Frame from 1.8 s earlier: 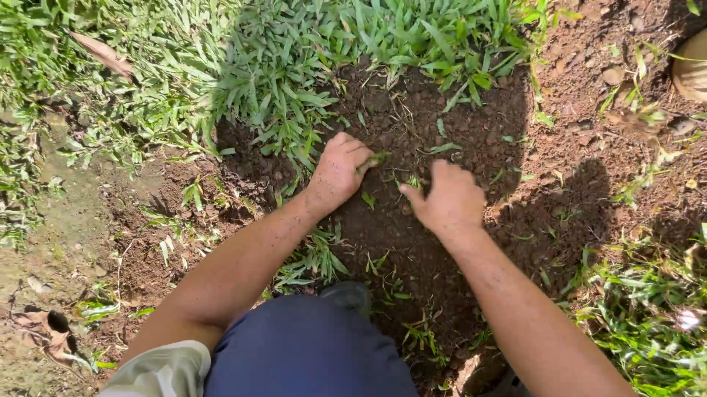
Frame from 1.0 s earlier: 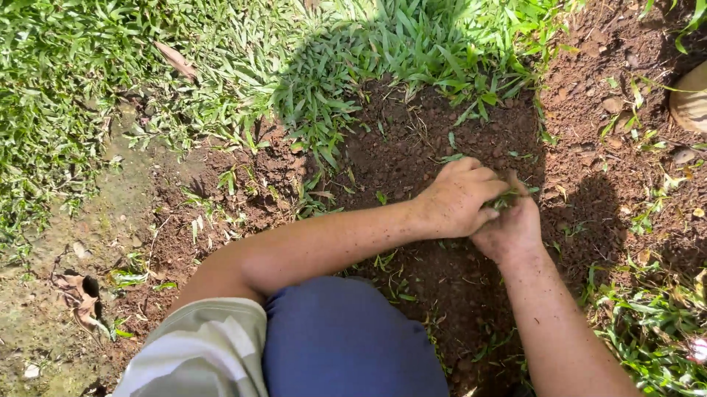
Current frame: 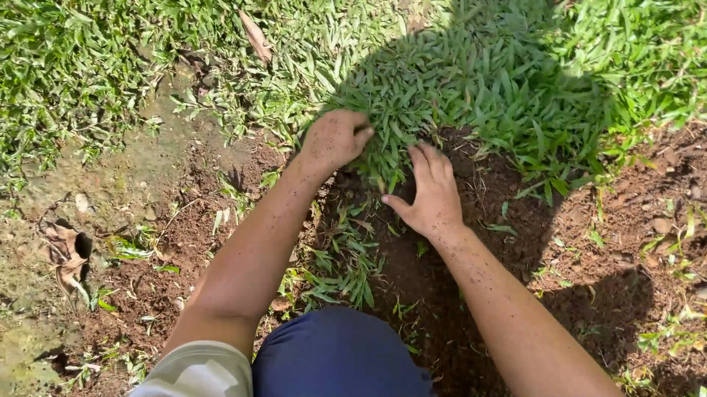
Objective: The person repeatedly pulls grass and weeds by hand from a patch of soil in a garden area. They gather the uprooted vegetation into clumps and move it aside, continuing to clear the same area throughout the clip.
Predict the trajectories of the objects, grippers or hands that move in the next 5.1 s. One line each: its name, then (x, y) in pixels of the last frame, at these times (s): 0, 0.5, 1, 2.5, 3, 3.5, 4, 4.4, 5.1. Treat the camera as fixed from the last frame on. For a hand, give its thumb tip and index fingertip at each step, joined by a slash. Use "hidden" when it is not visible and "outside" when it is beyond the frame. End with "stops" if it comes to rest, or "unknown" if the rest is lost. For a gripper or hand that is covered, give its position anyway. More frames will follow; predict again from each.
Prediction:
tuft of grass: (389, 149) (389, 149) (373, 116) (374, 110) (388, 142) (542, 212) outside outside hidden
left hand: (370, 134)/(367, 132) (319, 92)/(325, 81) (323, 93)/(325, 79) (336, 100)/(336, 87) (334, 106)/(334, 89) (402, 152)/(384, 101) (388, 133)/(382, 102) (377, 142)/(331, 128) (323, 94)/(325, 76)
right hand: (387, 196)/(412, 147) (362, 154)/(390, 95) (371, 144)/(377, 109) (374, 116)/(375, 124) (411, 155)/(415, 153) (569, 222)/(574, 234) outside outside (394, 162)/(410, 113)

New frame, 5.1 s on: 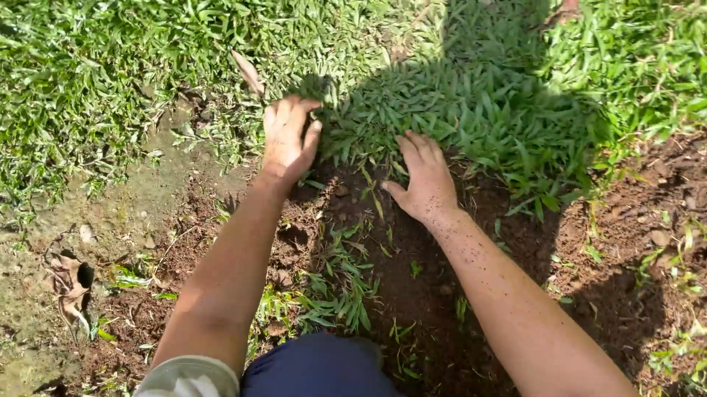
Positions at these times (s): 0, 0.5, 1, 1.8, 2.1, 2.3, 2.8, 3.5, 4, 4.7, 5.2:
long strand of creeping grass: (359, 127) (359, 127) (346, 122) (350, 123) (390, 163) (416, 203) (391, 251) stops
left hand: (316, 123)/(317, 107) (312, 126)/(308, 110) (309, 126)/(305, 109) (309, 128)/(306, 108) (315, 132)/(307, 105) (315, 134)/(306, 108) (347, 157)/(342, 152) (352, 173)/(365, 168) (345, 156)/(341, 129) (377, 159)/(373, 147) (398, 200)/(389, 208)
right hand: (387, 185)/(400, 138) (358, 151)/(353, 128) (351, 126)/(362, 135) (362, 144)/(361, 145) (405, 181)/(405, 189) (453, 239)/(453, 250) (486, 268)/(496, 236) (394, 203)/(413, 178) (382, 142)/(402, 153) (442, 203)/(452, 203) (437, 237)/(454, 221)

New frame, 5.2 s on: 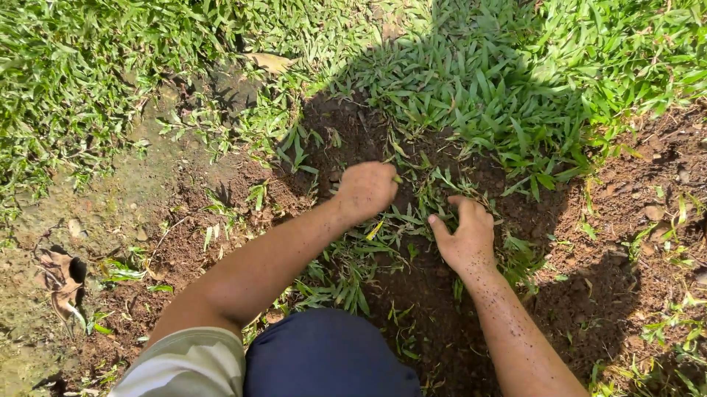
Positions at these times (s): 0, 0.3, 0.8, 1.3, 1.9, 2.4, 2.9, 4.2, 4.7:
clump of narrow-leaved grass: hidden hidden (390, 73) (390, 73) (390, 73) (390, 73) (383, 66) (466, 211) (443, 291)
left hand: (396, 180)/(387, 189) (402, 199)/(384, 184) (404, 184)/(398, 196) (359, 106)/(356, 88) (363, 116)/(354, 85) (353, 99)/(343, 72) (351, 95)/(344, 69) (425, 196)/(422, 159) (412, 154)/(417, 135)
right hand: (436, 215)/(453, 199) (441, 209)/(454, 193) (401, 138)/(412, 127) (400, 121)/(410, 129) (420, 95)/(426, 95) (381, 140)/(418, 97) (378, 84)/(389, 50) (466, 235)/(470, 231) (443, 169)/(492, 145)

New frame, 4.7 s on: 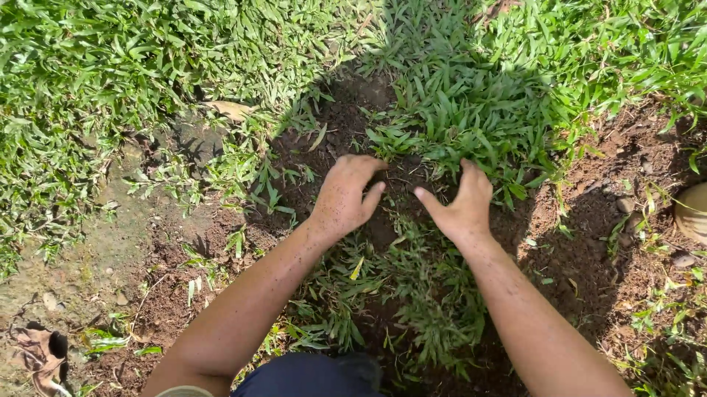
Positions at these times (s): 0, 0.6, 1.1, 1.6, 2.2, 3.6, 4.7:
broad-leaved grass clump with soil: (458, 149) (451, 140) (493, 170) (497, 222) (477, 209) (454, 153) (469, 205)
left hand: (384, 185)/(387, 164) (392, 182)/(391, 151) (396, 190)/(394, 159) (379, 181)/(380, 181) (451, 248)/(460, 193) (454, 221)/(431, 148) (452, 241)/(445, 222)
right hand: (417, 195)/(462, 164) (424, 152)/(430, 155) (469, 193)/(465, 195) (474, 254)/(476, 275) (459, 218)/(449, 207) (451, 184)/(475, 143) (455, 221)/(463, 209)

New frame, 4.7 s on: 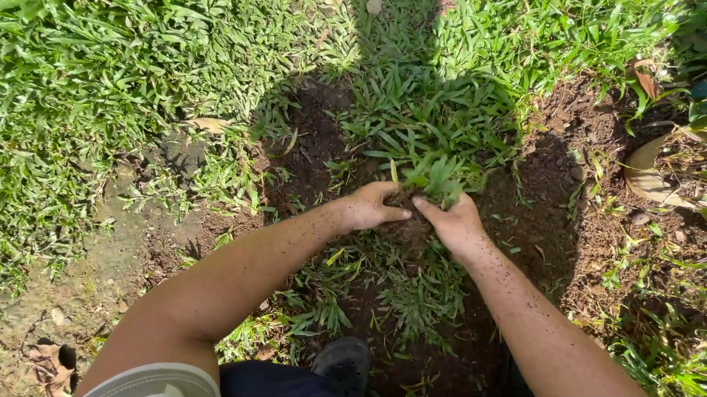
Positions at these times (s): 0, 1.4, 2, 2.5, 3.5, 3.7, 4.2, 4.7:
broad-leaved grass clump with soil: (429, 185) (369, 266) stops
small handful of grass: (376, 127) (354, 139) (418, 204) (397, 235) hidden hidden hidden hidden
thin grass tuft: hidden hidden (353, 142) (353, 142) (375, 140) (405, 214) (438, 230) hidden
left hand: (415, 217)/(410, 204) (346, 163)/(340, 170) (402, 200)/(404, 208) (338, 142)/(336, 117) (374, 153)/(373, 157) (396, 224)/(394, 224) (434, 221)/(420, 214) (476, 251)/(450, 208)
right hand: (414, 198)/(424, 189) (351, 136)/(362, 146) (404, 217)/(407, 234) (369, 171)/(383, 150) (375, 203)/(385, 221) (415, 221)/(420, 229) (520, 190)/(522, 158) (438, 181)/(430, 121)

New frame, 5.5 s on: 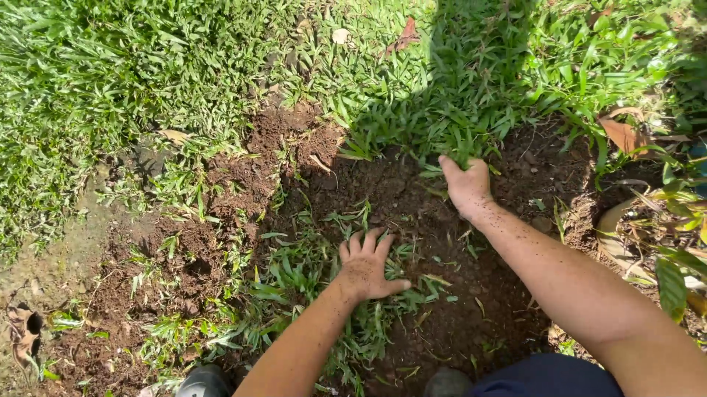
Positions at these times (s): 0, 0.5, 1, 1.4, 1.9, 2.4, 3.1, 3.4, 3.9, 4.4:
leafy grass clump: (464, 146) (566, 166) (409, 129) (445, 146) (283, 257) stops
grass sprig: hidden hidden hidden hidden hidden (468, 174) (468, 174) (468, 174) (489, 159) (398, 234)
left hand: (410, 283)/(390, 239) (376, 253)/(370, 257) (390, 206)/(393, 177) (407, 194)/(393, 216) (343, 208)/(345, 181) (358, 326)/(386, 324) (449, 235)/(452, 184) (463, 219)/(486, 174) (498, 177)/(485, 189) (362, 254)/(356, 232)
right hand: (444, 159)/(445, 177) (549, 167)/(535, 196) (361, 177)/(438, 140) (427, 178)/(448, 144) (434, 189)/(448, 159) (452, 196)/(491, 168) (490, 205)/(489, 209) (490, 192)/(485, 197) (510, 180)/(502, 186) (447, 169)/(471, 116)

